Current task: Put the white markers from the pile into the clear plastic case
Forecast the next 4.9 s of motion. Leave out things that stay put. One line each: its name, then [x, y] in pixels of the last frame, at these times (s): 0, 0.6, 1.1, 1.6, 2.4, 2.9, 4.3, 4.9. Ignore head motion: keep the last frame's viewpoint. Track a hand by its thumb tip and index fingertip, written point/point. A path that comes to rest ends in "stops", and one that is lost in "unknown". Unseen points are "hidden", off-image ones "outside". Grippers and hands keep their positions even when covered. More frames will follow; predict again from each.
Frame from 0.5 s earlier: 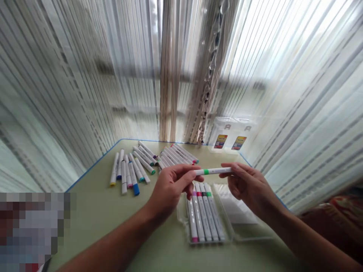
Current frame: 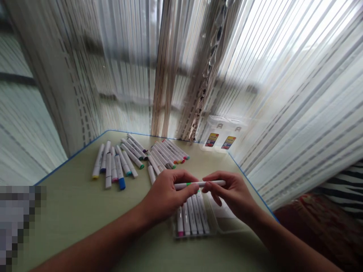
white marker with green band: [199, 184] [193, 175] [195, 171] [197, 170] [199, 182] [200, 168] [196, 190] [195, 180]
left hand: [202, 188]/[200, 186] [197, 176]/[195, 178] [191, 167]/[192, 169] [189, 169]/[191, 170] [201, 181]/[199, 184] [185, 165]/[191, 166] [204, 194]/[202, 193] [197, 180]/[197, 190]
right hand: [206, 185]/[203, 183] [216, 172]/[207, 170] [217, 169]/[210, 167] [215, 169]/[210, 170] [207, 182]/[203, 182] [219, 164]/[212, 166] [201, 198]/[200, 191] [214, 179]/[205, 174]

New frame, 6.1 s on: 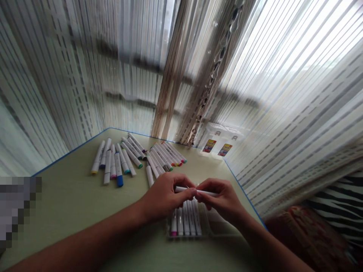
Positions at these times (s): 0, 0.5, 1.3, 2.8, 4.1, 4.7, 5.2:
white marker with green band: [196, 191] [188, 175] [192, 177] [199, 187] [206, 200] [196, 182] [195, 171]
left hand: [199, 192]/[196, 194] [185, 164]/[184, 173] [192, 171]/[192, 171] [201, 193]/[203, 183] [207, 209]/[215, 196] [198, 185]/[199, 179] [181, 164]/[186, 165]
right hand: [196, 196]/[196, 194] [205, 180]/[198, 177] [196, 194]/[193, 189] [196, 194]/[193, 192] [196, 197]/[195, 190] [197, 194]/[195, 191] [210, 176]/[204, 173]

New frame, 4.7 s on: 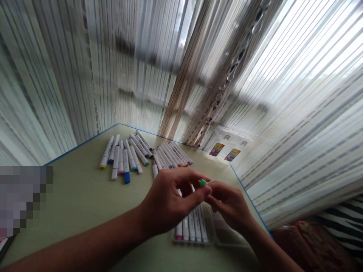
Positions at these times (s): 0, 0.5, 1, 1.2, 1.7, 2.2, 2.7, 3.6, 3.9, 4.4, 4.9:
white marker with green band: [205, 185] [204, 174] [206, 175] [209, 187] [203, 181] [210, 191] [200, 176] [209, 181] [210, 192] [208, 208] [208, 207]
left hand: [209, 189]/[210, 183] [192, 166]/[195, 167] [202, 176]/[201, 168] [211, 194]/[214, 185] [202, 178]/[203, 178] [208, 190]/[206, 191] [187, 166]/[189, 168] [201, 186]/[201, 185] [194, 190]/[197, 191] [194, 196]/[202, 194] [197, 201]/[202, 201]
right hand: [204, 198]/[202, 195] [219, 181]/[212, 177] [218, 181]/[212, 178] [208, 193]/[203, 188] [210, 192]/[205, 189] [207, 195]/[207, 194] [218, 185]/[211, 177] [220, 184]/[218, 179] [216, 204]/[217, 195] [213, 224]/[210, 207] [215, 221]/[213, 208]

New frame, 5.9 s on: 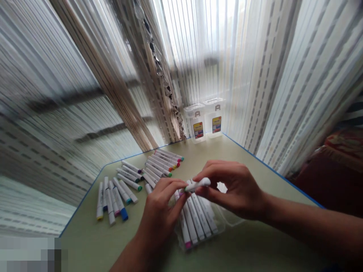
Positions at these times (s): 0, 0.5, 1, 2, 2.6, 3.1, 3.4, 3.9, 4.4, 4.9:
white marker with green band: [195, 186] [173, 180] [175, 197] [199, 194] [196, 198] [197, 197] [201, 200] [206, 201] [207, 202] [204, 214]
left hand: [186, 194]/[190, 190] [169, 180]/[170, 175] [189, 206]/[189, 198] [224, 246]/[224, 225] [220, 231]/[218, 234] [219, 230]/[218, 232] [218, 232]/[221, 226] [219, 229]/[221, 227] [221, 233]/[217, 227] [182, 196]/[187, 192]
right hand: [197, 192]/[194, 185] [193, 180]/[196, 180] [195, 208]/[192, 207] [204, 184]/[196, 171] [200, 187]/[196, 180] [200, 185]/[195, 180] [200, 185]/[196, 182] [200, 186]/[196, 181] [204, 182]/[198, 182] [201, 182]/[196, 178]

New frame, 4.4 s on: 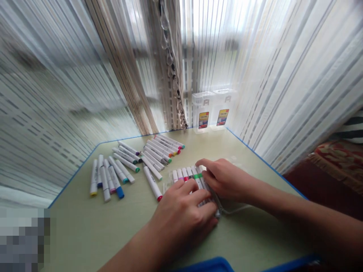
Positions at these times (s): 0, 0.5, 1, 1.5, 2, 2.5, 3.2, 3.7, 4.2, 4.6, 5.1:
white marker with green band: [208, 189] [204, 200] stops
left hand: [217, 218]/[213, 212] [183, 181]/[188, 178] [168, 170]/[169, 173] [152, 166]/[159, 164] [149, 168]/[157, 165] [156, 167]/[161, 164] [169, 171]/[173, 173] [170, 172]/[174, 173] [169, 171]/[173, 172] stops
right hand: [204, 171]/[197, 171] [202, 170]/[196, 166] [194, 163]/[192, 163] [191, 150]/[192, 155] [190, 159]/[189, 163] [194, 160]/[188, 164] [189, 168]/[177, 174] [182, 179]/[171, 180] [182, 179]/[174, 180] [185, 175]/[179, 178] [186, 171]/[183, 177]

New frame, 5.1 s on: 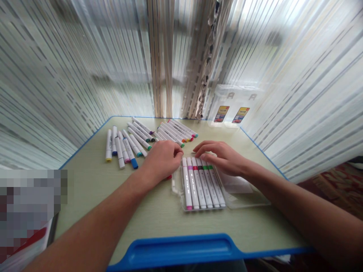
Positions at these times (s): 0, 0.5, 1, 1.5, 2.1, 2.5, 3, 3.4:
white marker with grey band: hidden hidden [165, 144] [165, 144] [167, 150] [166, 127] [191, 135] [196, 134]
left hand: [182, 153]/[182, 156] [181, 154]/[182, 156] [156, 140]/[162, 138] [162, 145]/[158, 142] [172, 155]/[175, 154] [172, 128]/[175, 126] [180, 126]/[175, 123] [182, 129]/[182, 129]
right hand: [201, 156]/[195, 161] [204, 150]/[200, 158] [208, 142]/[207, 149] [207, 141]/[206, 150] [205, 145]/[205, 153] [205, 144]/[205, 152] [202, 149]/[197, 155] [206, 142]/[202, 132]

